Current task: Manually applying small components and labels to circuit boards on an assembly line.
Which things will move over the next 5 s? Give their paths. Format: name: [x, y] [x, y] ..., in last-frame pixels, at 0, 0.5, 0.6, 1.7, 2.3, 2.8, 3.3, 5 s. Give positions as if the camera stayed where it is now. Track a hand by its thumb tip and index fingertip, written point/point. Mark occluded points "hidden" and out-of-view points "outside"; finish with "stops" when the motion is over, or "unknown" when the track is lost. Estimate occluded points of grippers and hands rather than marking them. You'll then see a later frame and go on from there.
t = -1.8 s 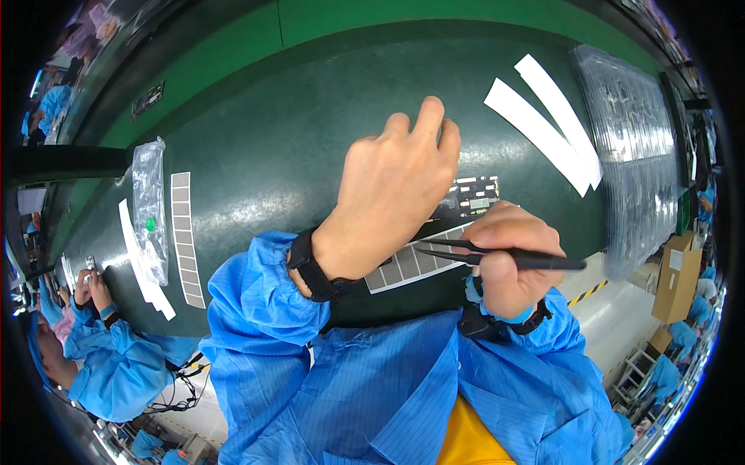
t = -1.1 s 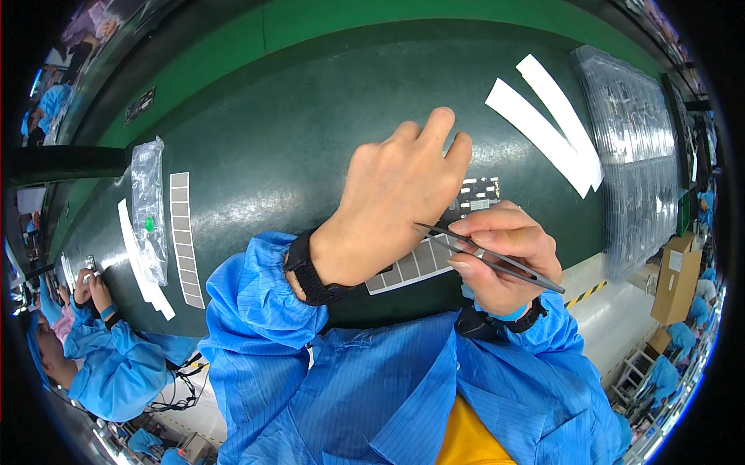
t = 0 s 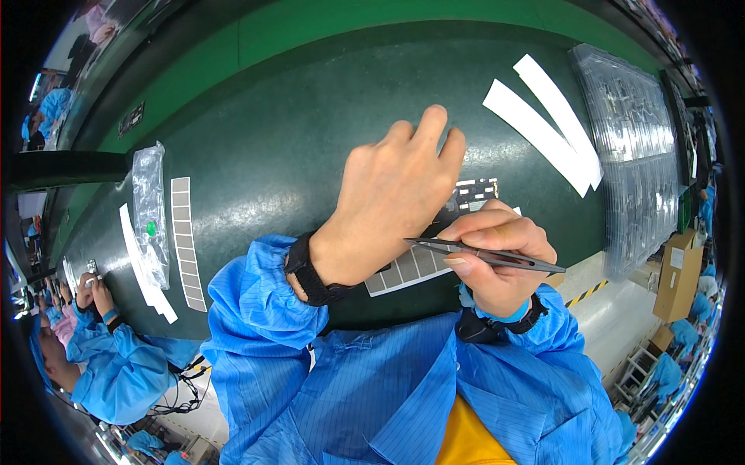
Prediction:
black tweezers: [487, 255] [581, 281] [599, 281] [536, 256] [537, 263] [558, 229] [537, 202] [560, 268]
black circuit board: [459, 200] [459, 200] [459, 200] [459, 200] [459, 200] [459, 200] [470, 201] [421, 170]
left hand: [430, 169]/[445, 141] [434, 159]/[448, 142] [450, 182]/[460, 170] [449, 273]/[476, 256] [450, 274]/[479, 255] [449, 269]/[478, 248] [443, 225]/[464, 200] [420, 171]/[448, 144]
right hand: [435, 263]/[463, 241] [566, 286]/[574, 284] [573, 282]/[580, 273] [506, 247]/[514, 243] [507, 255]/[513, 253] [532, 220]/[538, 220] [509, 190]/[515, 191] [542, 241]/[548, 248]

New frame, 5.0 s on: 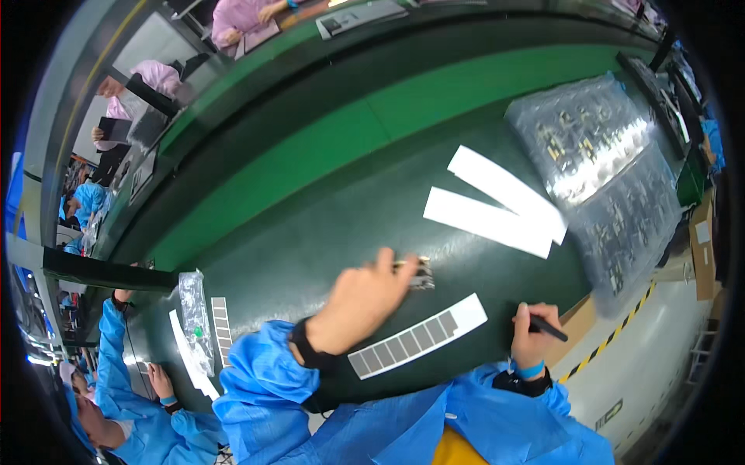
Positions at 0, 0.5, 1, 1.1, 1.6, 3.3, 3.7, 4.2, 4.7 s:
black tweezers: [541, 325] [549, 321] [593, 265] [596, 262] [617, 237] hidden hidden [272, 448] [290, 409]
black circuit board: [402, 274] [264, 158] [249, 162] stops
clear plastic tray: [600, 180] [600, 180] [600, 180] [610, 168] [614, 175] hidden [90, 369] [205, 419] [210, 406]
left hand: [385, 283]/[403, 256] [293, 188]/[292, 156] [404, 347]/[424, 322] [405, 348]/[424, 322] [405, 344]/[422, 320] [437, 321]/[445, 300] [436, 311]/[444, 290] [437, 312]/[446, 290] [434, 319]/[441, 294]
right hand: [519, 307]/[526, 312] [530, 309]/[531, 312] [584, 267]/[593, 263] [586, 261]/[598, 257] [606, 251]/[615, 253] unknown

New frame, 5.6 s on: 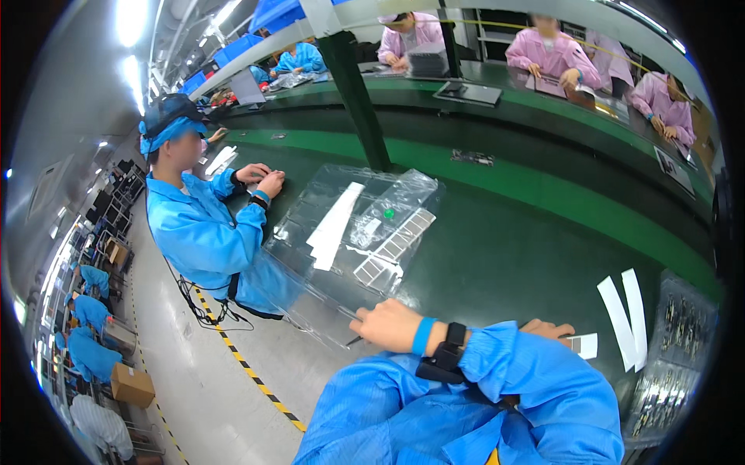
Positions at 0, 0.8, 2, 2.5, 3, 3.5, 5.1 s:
black tweezers: [356, 338] [659, 410] [628, 335] [589, 378] [594, 376] [614, 335] [592, 374]
clear plastic tray: [338, 250] hidden [446, 211] [446, 211] [446, 211] [446, 211] hidden
black circuit board: hidden [642, 408] [559, 316] [559, 316] [559, 316] [568, 319] [558, 317]
left hand: [527, 330]/[536, 319] [540, 345]/[557, 343] [534, 360]/[555, 354] [530, 358]/[558, 361] [529, 358]/[559, 360] [556, 328]/[574, 320] [542, 357]/[561, 358]
right hand: [370, 332]/[367, 326] [647, 415]/[655, 417] [627, 318]/[615, 319] [581, 366]/[581, 369] [587, 366]/[586, 368] [607, 325]/[604, 329] [585, 364]/[583, 367]

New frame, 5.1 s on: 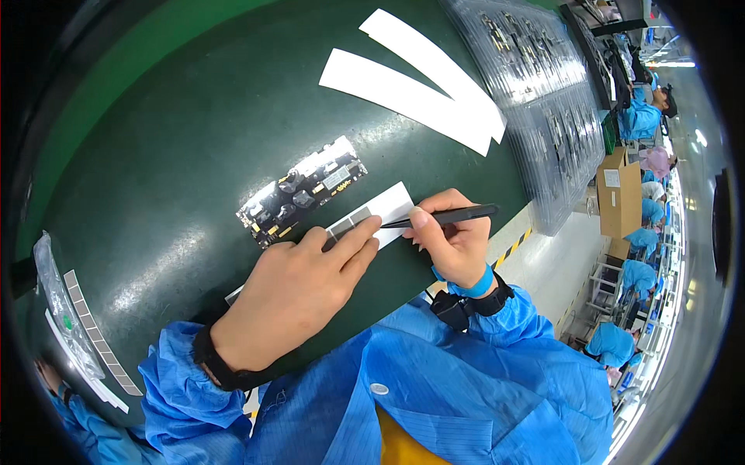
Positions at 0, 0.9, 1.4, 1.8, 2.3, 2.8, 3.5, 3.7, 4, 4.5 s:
black tweezers: [440, 217] [419, 127] [413, 130] [409, 132] [435, 112] [440, 113] [563, 152] [561, 136] [588, 138] [334, 128]
black circuit board: [302, 192] [323, 178] [324, 177] [323, 176] [312, 172] [191, 27] [125, 57] stops
black circuit board: hidden hidden hidden hidden hidden hidden [544, 136] [540, 135] [547, 127] [285, 206]
left hand: [335, 275]/[365, 244] [311, 210]/[325, 173] [312, 211]/[327, 174] [318, 208]/[333, 161] [297, 210]/[316, 158] [162, 67]/[176, 25] [286, 252]/[307, 214] [306, 283]/[324, 249] [302, 294]/[333, 264] [312, 289]/[338, 265]
right hand: [415, 214]/[414, 216] [389, 122]/[389, 125] [381, 126]/[381, 130] [377, 130]/[379, 132] [412, 97]/[411, 109] [429, 98]/[419, 109] [553, 160]/[560, 164] [542, 152]/[555, 152] [564, 147]/[577, 146] [306, 144]/[307, 131]

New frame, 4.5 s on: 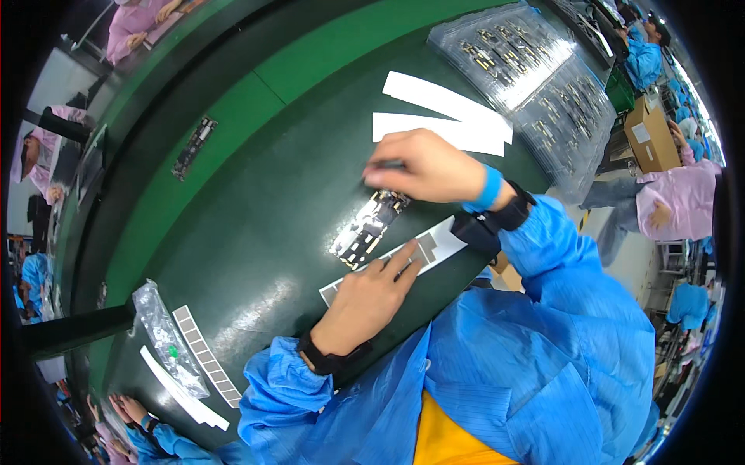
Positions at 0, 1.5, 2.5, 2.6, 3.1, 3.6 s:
black tweezers: [390, 166] [480, 194] [444, 180] [444, 180] [459, 170] [465, 224]
black circuit board: [369, 227] [372, 221] [382, 212] [382, 212] [382, 211] [373, 222]
left hand: [399, 287]/[415, 263] [400, 273]/[420, 242] [381, 238]/[385, 212] [380, 236]/[386, 212] [375, 235]/[393, 209] [399, 277]/[418, 252]
right hand: [375, 181]/[373, 172] [463, 197]/[461, 188] [422, 186]/[423, 185] [422, 186]/[422, 185] [437, 174]/[440, 176] [443, 229]/[446, 227]

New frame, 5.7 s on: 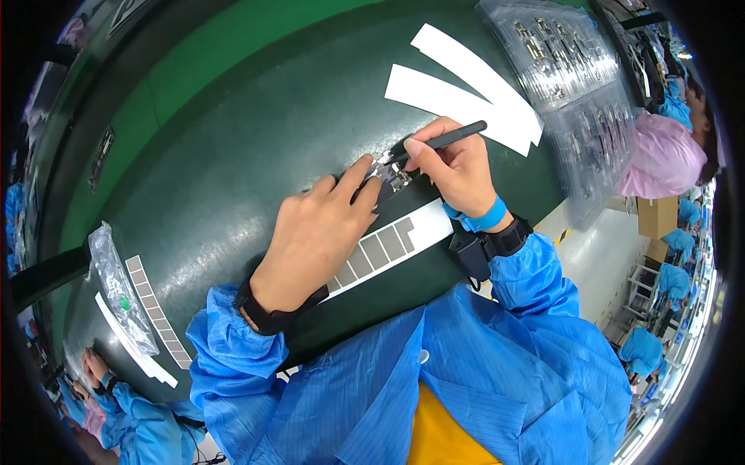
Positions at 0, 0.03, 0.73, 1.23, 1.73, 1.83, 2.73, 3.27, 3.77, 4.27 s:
black tweezers: [436, 143] [436, 142] [457, 129] [462, 135] [488, 135] [550, 142] [611, 116] [360, 183] [511, 205] [482, 223]
black circuit board: [370, 184] [370, 184] [373, 184] [349, 202] [208, 36] [207, 36] [169, 59] stops
black circuit board: hidden hidden hidden hidden [629, 154] [629, 154] [607, 127] [374, 207] [385, 209] [385, 209]
left hand: [363, 218]/[370, 182] [363, 218]/[371, 182] [361, 215]/[373, 173] [351, 197]/[365, 154] [190, 61]/[195, 27] [195, 66]/[201, 34] [364, 257]/[383, 234] [378, 268]/[397, 247] [378, 271]/[399, 247] [384, 414]/[385, 365]
right hand: [408, 145]/[409, 144] [409, 145]/[409, 144] [435, 122]/[437, 129] [452, 122]/[454, 129] [478, 125]/[470, 135] [540, 135]/[526, 138] [604, 125]/[608, 127] [376, 200]/[371, 180] [510, 186]/[477, 194] [466, 221]/[461, 208]

